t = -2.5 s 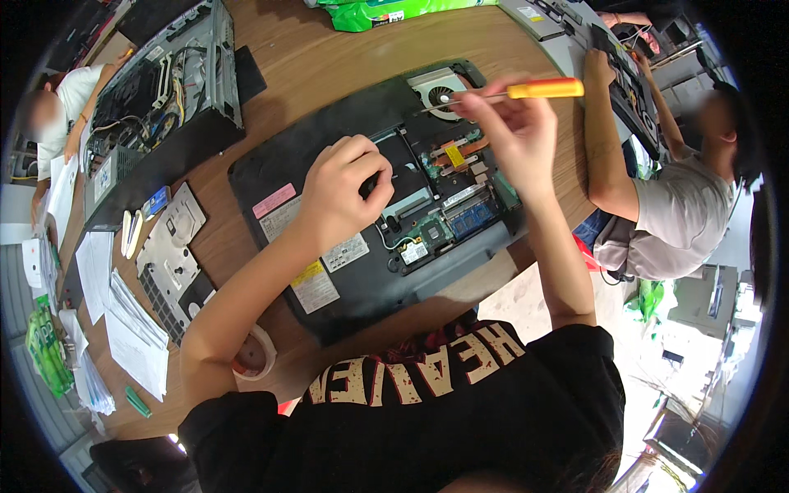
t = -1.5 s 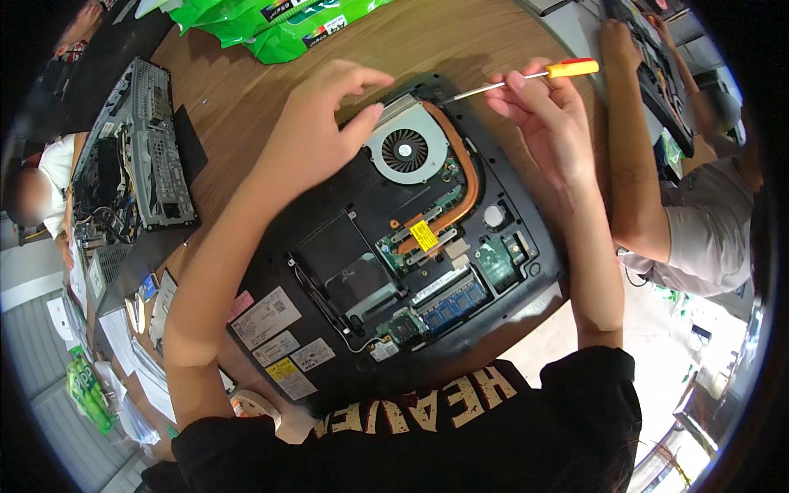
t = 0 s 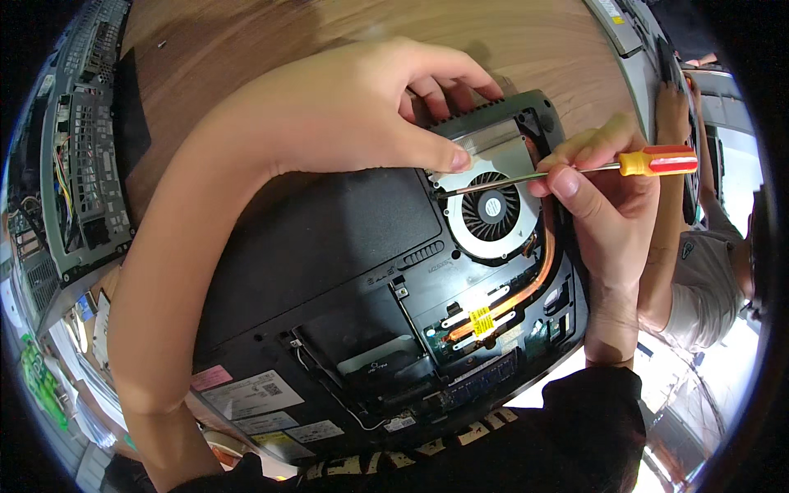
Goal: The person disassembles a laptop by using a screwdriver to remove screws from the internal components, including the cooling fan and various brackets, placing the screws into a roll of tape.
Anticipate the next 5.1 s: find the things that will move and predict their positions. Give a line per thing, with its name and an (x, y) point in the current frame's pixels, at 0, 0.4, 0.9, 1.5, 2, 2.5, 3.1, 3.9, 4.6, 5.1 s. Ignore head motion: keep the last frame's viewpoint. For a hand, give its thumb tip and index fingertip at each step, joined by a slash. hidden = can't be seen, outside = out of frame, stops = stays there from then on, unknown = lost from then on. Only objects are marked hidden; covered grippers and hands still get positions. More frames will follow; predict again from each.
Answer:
screwdriver with yellow and red handle: (589, 169) (593, 171) (598, 183) (598, 195) (593, 232) (619, 207) (596, 226) (624, 153) (646, 160) (643, 175)
small black screw: (439, 196) (444, 192) (445, 192) (442, 191) (448, 201) (471, 190) (449, 194) (503, 132) (483, 60) (493, 115)
left hand: (454, 167)/(482, 100) (455, 163)/(486, 97) (452, 164)/(483, 97) (456, 164)/(486, 97) (447, 164)/(489, 99) (447, 174)/(462, 131) (460, 167)/(473, 131) (486, 137)/(479, 138) (467, 66)/(493, 47) (504, 116)/(498, 41)
right hand: (554, 172)/(583, 157) (553, 175)/(585, 160) (553, 185)/(591, 171) (554, 195)/(597, 185) (525, 230)/(566, 218) (573, 206)/(607, 189) (544, 226)/(583, 211) (619, 150)/(625, 144) (639, 162)/(646, 152) (623, 178)/(642, 164)

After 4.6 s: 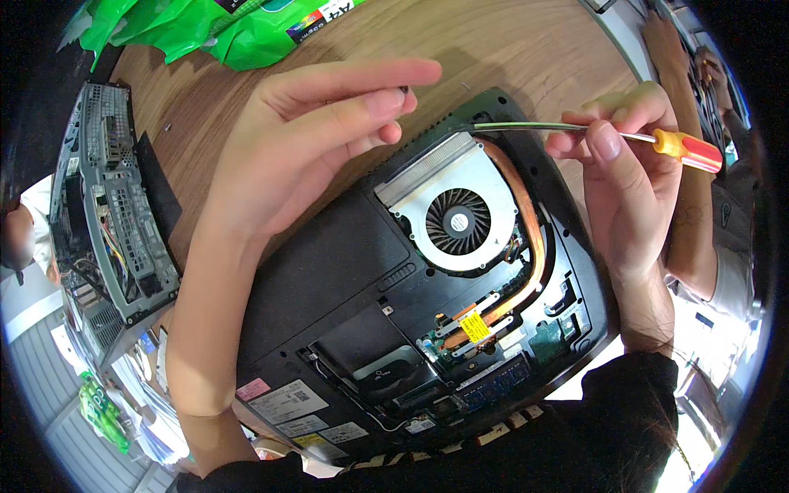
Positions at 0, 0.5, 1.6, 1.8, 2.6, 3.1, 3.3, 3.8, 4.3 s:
screwdriver with yellow and red handle: (613, 132) (608, 151) (594, 162) (603, 154) (602, 147) (605, 150) (603, 148) (605, 136) (604, 136)
small black screw: (404, 90) (431, 138) (432, 136) (433, 144) (437, 143) (446, 162) (446, 164) (449, 144) (447, 145)
left hand: (382, 107)/(419, 68) (423, 144)/(430, 56) (421, 145)/(431, 62) (424, 153)/(435, 69) (425, 149)/(439, 83) (398, 95)/(420, 81) (411, 108)/(420, 109) (433, 150)/(433, 154) (431, 146)/(431, 159)
right hand: (602, 138)/(612, 122) (582, 162)/(607, 138) (574, 172)/(603, 150) (584, 162)/(611, 111) (587, 156)/(622, 136) (599, 164)/(628, 136) (601, 161)/(622, 133) (606, 147)/(625, 125) (605, 148)/(622, 125)

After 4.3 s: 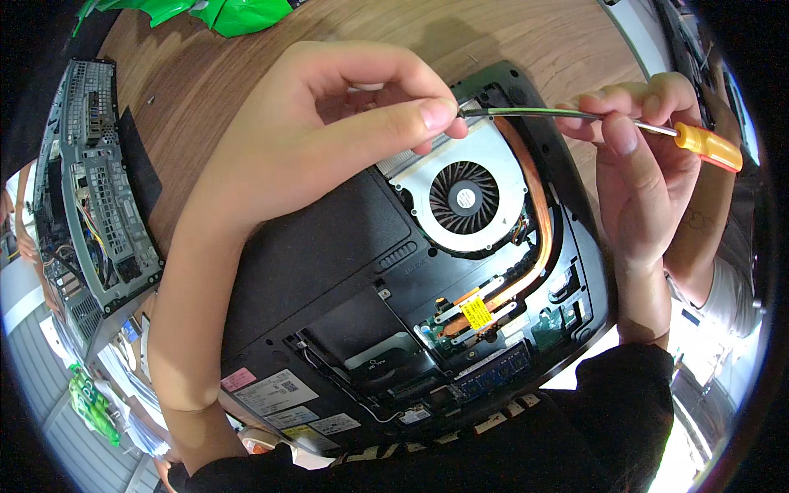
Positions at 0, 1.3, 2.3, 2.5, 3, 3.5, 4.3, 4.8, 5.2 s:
screwdriver with yellow and red handle: (625, 121) (597, 187) (569, 221) (571, 220) (578, 220) (567, 203) (581, 189) (577, 196) (583, 162)
small black screw: (460, 113) (420, 195) (402, 197) (404, 197) (408, 199) (400, 199) (400, 198) (398, 201) hidden
left hand: (444, 113)/(439, 129) (422, 166)/(434, 91) (475, 183)/(440, 90) (476, 181)/(442, 90) (474, 181)/(444, 93) (464, 182)/(444, 102) (422, 178)/(431, 93) (425, 170)/(434, 92) (427, 172)/(437, 93)
right hand: (626, 133)/(643, 112) (550, 190)/(624, 161) (502, 215)/(546, 192) (497, 219)/(540, 192) (499, 216)/(550, 189) (492, 206)/(538, 172) (490, 193)/(544, 151) (466, 208)/(501, 180) (470, 190)/(481, 164)

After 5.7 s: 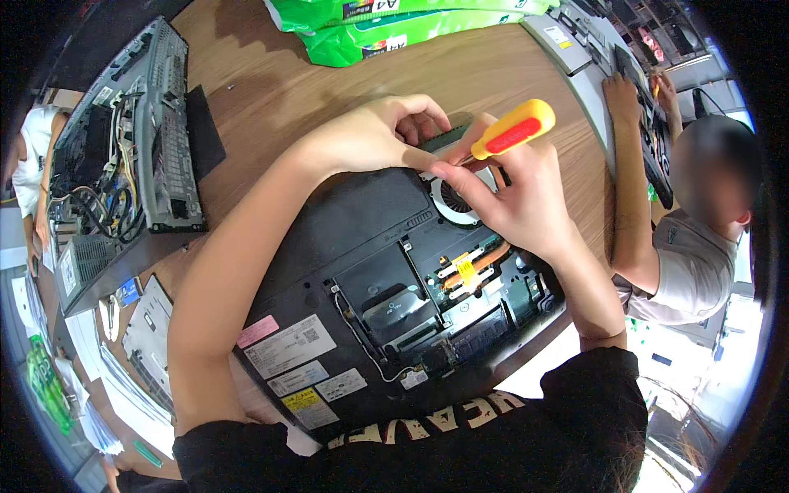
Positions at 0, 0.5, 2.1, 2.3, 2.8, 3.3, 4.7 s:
screwdriver with yellow and red handle: (491, 144) (489, 121) (507, 155) (523, 149) (499, 133) (486, 144) (458, 130)
left hand: (440, 173)/(445, 134) (485, 124)/(480, 109) (508, 174)/(506, 149) (505, 163)/(506, 143) (495, 154)/(498, 135) (483, 146)/(487, 143) (466, 141)/(458, 122)
right hand: (439, 173)/(456, 160) (445, 156)/(461, 134) (521, 122)/(560, 119) (539, 109)/(562, 101) (495, 88)/(553, 86) (469, 108)/(524, 92) (479, 104)/(506, 92)

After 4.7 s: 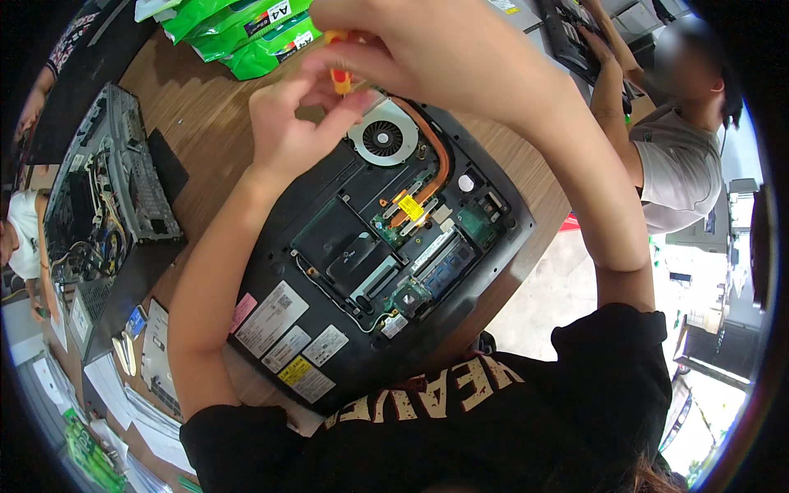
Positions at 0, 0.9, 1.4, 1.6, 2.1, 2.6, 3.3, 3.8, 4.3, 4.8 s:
screwdriver with yellow and red handle: (341, 84) (339, 61) (613, 205) (585, 278) (577, 280) (424, 370) (319, 445) (345, 429) (466, 360) (482, 343)
small black screw: hidden hidden hidden hidden hidden hidden (277, 452) (275, 456) (348, 426) (368, 391)
left hand: (362, 93)/(352, 82) (350, 93)/(357, 88) (377, 96)/(382, 90) (385, 128)/(403, 117) (386, 141)/(404, 119) (404, 137)/(416, 101) (214, 414)/(208, 403) (236, 423)/(244, 399) (322, 437)/(348, 413) (349, 411)/(365, 401)
right hand: (328, 57)/(354, 41) (318, 65)/(371, 62) (645, 173)/(635, 178) (624, 251)/(617, 260) (620, 258)/(610, 256) (446, 364)/(428, 340) (316, 446)/(313, 445) (362, 444)/(369, 424) (513, 368)/(519, 340) (528, 350)/(531, 320)

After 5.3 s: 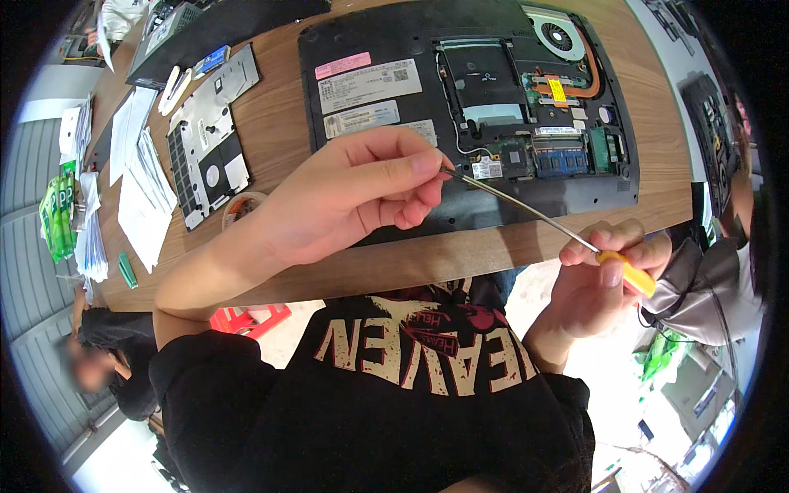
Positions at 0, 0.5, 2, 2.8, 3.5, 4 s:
screwdriver with yellow and red handle: (573, 237) (569, 249) (599, 226) (661, 210) (671, 100) (664, 106)
small black screw: (445, 169) (450, 166) hidden (620, 158) (612, 73) (601, 64)
left hand: (423, 155)/(441, 170) (431, 149)/(449, 164) (454, 82)/(477, 120) (541, 39)/(568, 26) (566, 48)/(586, 22) (558, 55)/(569, 38)
right hand: (614, 273)/(635, 252) (587, 277)/(620, 274) (613, 253)/(627, 251) (686, 232)/(689, 217) (701, 98)/(695, 81) (691, 97)/(693, 87)

